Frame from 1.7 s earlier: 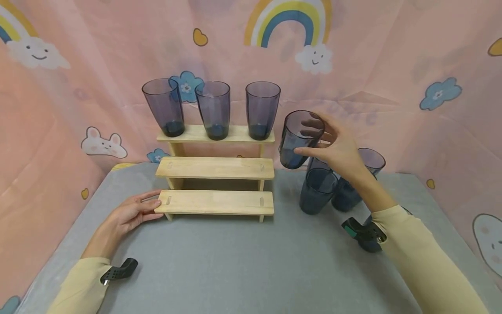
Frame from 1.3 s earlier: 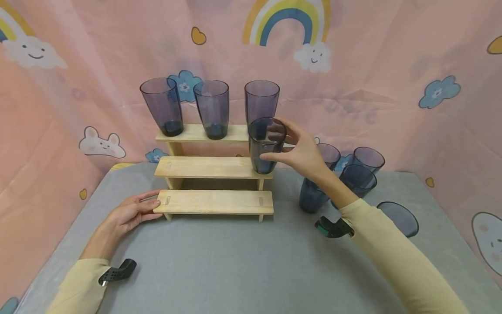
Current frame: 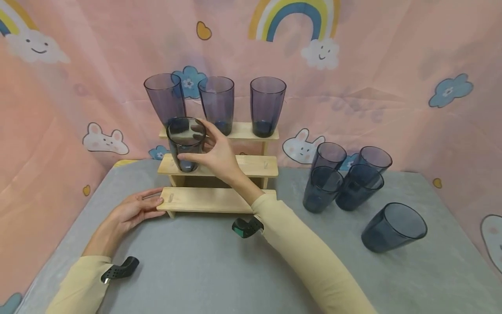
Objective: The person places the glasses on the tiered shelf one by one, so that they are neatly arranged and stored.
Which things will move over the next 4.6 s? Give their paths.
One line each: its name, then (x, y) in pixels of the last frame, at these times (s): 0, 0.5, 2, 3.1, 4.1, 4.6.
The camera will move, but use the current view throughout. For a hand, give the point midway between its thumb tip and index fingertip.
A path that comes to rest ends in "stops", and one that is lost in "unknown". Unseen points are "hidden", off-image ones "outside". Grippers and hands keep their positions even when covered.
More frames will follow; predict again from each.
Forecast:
translucent dark blue glass: (186, 144) (165, 145) stops
right hand: (197, 137) (175, 137) (203, 146) (314, 173) (403, 206) (400, 220)

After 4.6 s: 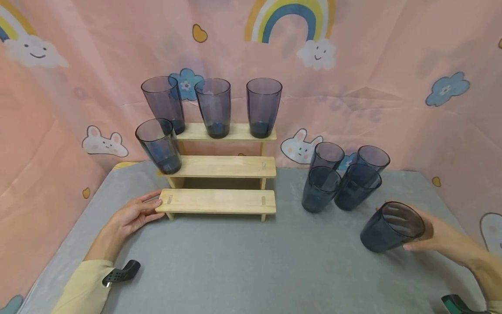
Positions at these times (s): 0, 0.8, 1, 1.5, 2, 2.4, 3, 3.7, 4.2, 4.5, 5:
translucent dark blue glass: (391, 227) (386, 217) (373, 208) (328, 176) (295, 162) (269, 154) (230, 148) (213, 146) stops
right hand: (399, 219) (392, 209) (381, 201) (338, 170) (303, 157) (278, 149) (239, 143) (222, 141) (223, 140) (227, 138) (274, 137)

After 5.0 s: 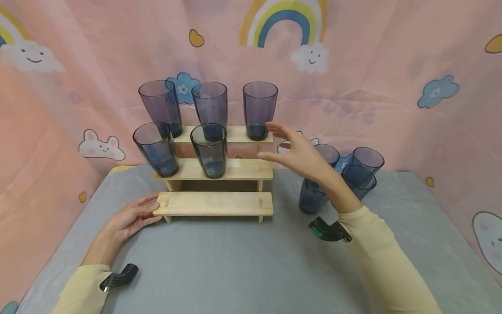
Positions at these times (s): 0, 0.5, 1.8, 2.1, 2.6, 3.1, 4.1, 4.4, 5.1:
translucent dark blue glass: (355, 185) (355, 185) (353, 188) (356, 190) (372, 169) (360, 154) (288, 143) (274, 145) (262, 147)
right hand: (270, 139) (337, 146) (362, 183) (364, 187) (383, 172) (372, 158) (301, 142) (286, 144) (272, 143)

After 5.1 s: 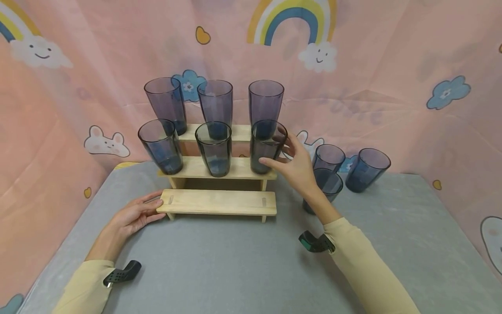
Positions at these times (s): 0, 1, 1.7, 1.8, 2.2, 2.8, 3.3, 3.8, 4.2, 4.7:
translucent dark blue glass: (323, 189) (323, 189) (323, 189) (323, 189) (323, 189) (322, 192) (323, 190) (312, 182) (286, 180) (241, 191)
right hand: (277, 143) (283, 150) (333, 176) (339, 177) (340, 187) (332, 188) (333, 189) (325, 184) (298, 182) (252, 192)

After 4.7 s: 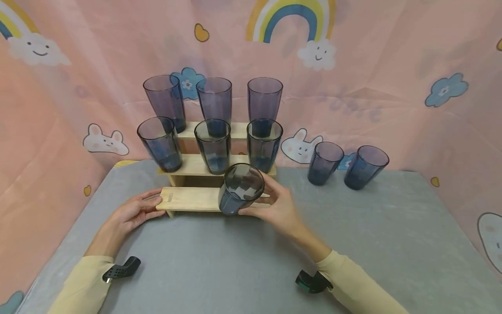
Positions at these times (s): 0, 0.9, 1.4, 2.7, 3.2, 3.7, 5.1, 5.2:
translucent dark blue glass: (240, 188) (185, 187) (168, 183) (161, 185) stops
translucent dark blue glass: (325, 163) (325, 163) (325, 163) (325, 163) (325, 163) (325, 163) (323, 171) (322, 173)
right hand: (252, 190) (198, 187) (182, 182) (183, 186) (238, 172) (306, 148) (331, 168) (329, 169)

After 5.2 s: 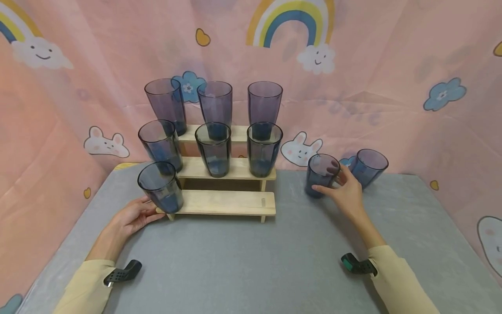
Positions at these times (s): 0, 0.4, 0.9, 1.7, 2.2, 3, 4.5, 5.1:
translucent dark blue glass: (322, 175) (319, 173) (304, 174) (238, 184) (216, 187) (210, 188) stops
right hand: (329, 172) (326, 173) (311, 176) (247, 185) (226, 187) (221, 187) (376, 152) (376, 168)

